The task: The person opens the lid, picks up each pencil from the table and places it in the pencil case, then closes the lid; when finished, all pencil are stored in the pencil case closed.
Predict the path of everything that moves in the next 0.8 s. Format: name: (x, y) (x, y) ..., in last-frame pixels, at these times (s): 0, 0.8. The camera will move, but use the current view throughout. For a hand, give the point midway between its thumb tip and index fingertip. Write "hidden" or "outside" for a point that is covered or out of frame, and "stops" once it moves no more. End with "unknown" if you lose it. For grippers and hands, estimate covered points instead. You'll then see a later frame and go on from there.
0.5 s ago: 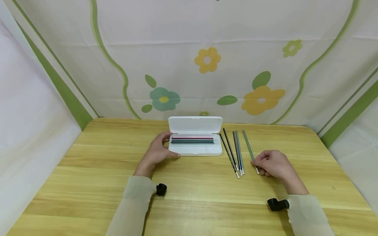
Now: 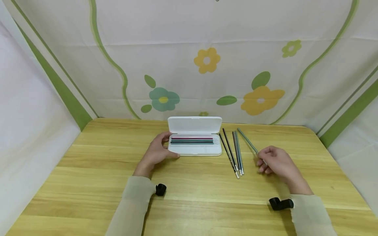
teal pencil: (252, 147) (242, 126)
right hand: (260, 156) (258, 138)

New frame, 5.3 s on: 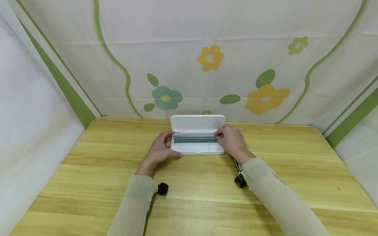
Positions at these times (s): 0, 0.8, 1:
right hand: (217, 138) (220, 134) (225, 132)

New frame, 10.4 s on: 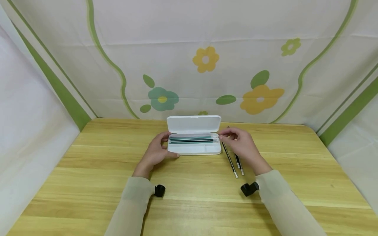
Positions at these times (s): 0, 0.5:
right hand: (221, 136) (234, 141)

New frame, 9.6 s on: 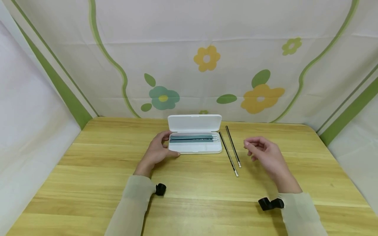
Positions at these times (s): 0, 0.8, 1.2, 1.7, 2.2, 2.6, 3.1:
black pencil: (233, 146) (232, 146) (234, 146) (237, 146) (240, 141) (244, 138) (243, 125)
right hand: (246, 143) (237, 162) (239, 164) (243, 163) (251, 155) (259, 148) (258, 139)

